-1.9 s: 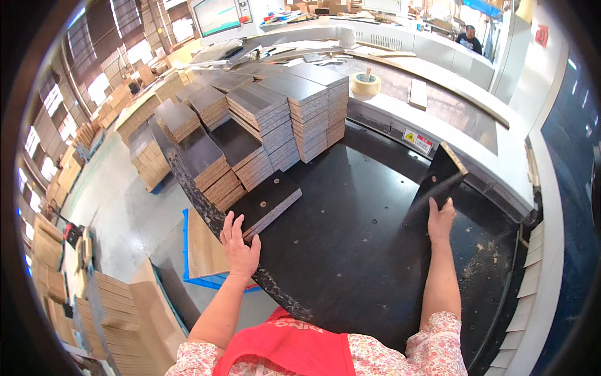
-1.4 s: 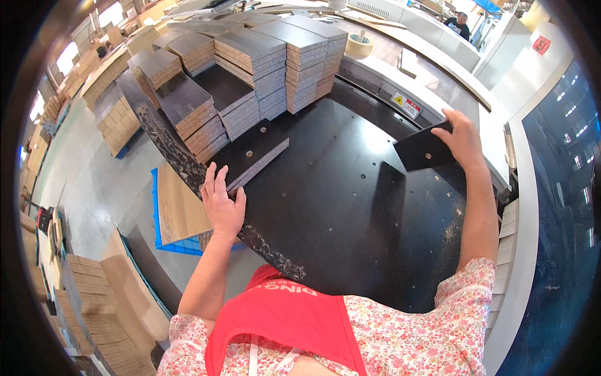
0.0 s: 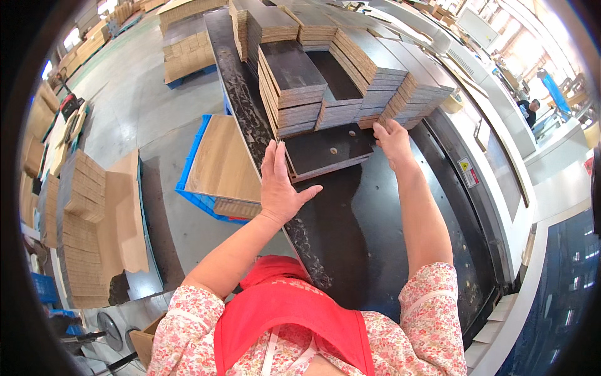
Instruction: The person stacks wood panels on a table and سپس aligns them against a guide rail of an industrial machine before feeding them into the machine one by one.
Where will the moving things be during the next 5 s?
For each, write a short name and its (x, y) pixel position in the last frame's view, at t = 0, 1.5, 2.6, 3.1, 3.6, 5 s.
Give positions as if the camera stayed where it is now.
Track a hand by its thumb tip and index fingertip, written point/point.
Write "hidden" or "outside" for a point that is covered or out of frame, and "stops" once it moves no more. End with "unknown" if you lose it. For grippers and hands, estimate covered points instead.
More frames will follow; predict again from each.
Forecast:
left hand: (316, 185)/(280, 143) (282, 194)/(260, 158) (212, 201)/(206, 174) (211, 205)/(207, 174) unknown
right hand: (374, 126)/(378, 127) (369, 243)/(378, 234) (380, 262)/(386, 254) (381, 262)/(389, 255) stops

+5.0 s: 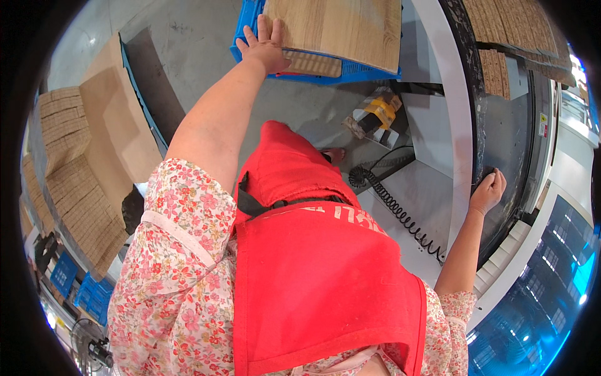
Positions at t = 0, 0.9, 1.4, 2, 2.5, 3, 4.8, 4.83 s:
yellow air blow gun with coiled hose: hidden (473, 298) (473, 298) (473, 298) (473, 298) (473, 298) (472, 264) (469, 271)
left hand: (288, 62)/(280, 21) (309, 71)/(302, 44) (451, 298)/(460, 291) (439, 308)/(455, 302) (434, 315)/(445, 311) (431, 316)/(452, 312) (480, 86)/(501, 78) (481, 88)/(501, 79)
right hand: (493, 173)/(495, 168) (490, 180)/(494, 179) (489, 178)/(492, 178) (490, 177)/(493, 177) (490, 178)/(493, 176) (486, 176)/(489, 174) (448, 250)/(442, 256) (447, 256)/(441, 261)

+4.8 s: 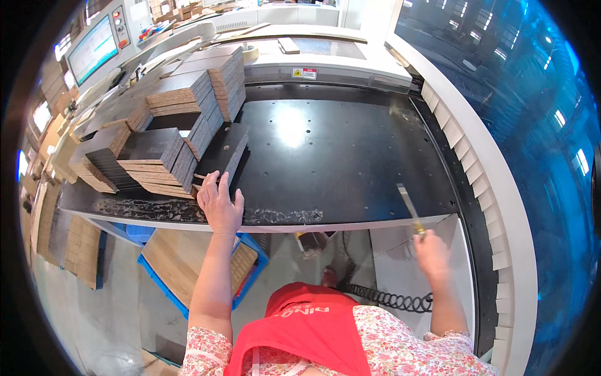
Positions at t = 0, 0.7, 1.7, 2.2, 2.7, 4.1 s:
dark drilled wood panel: (224, 150) (224, 150) (224, 150) (221, 160) (225, 192) (228, 174)
small stack of dark wood panels: (228, 159) (228, 159) (228, 159) (228, 168) (221, 193) (219, 173)
yellow air blow gun with coiled hose: (418, 227) (472, 192) (466, 208) hidden hidden hidden
left hand: (236, 192)/(225, 173) (237, 188)/(227, 171) (213, 195)/(189, 196) (201, 209)/(192, 221) (219, 215)/(187, 224) (221, 224)/(215, 220)
right hand: (409, 236)/(419, 240) (460, 192)/(461, 194) (358, 153)/(349, 148) (239, 130)/(240, 131) (243, 169)/(234, 163) (247, 161)/(232, 143)

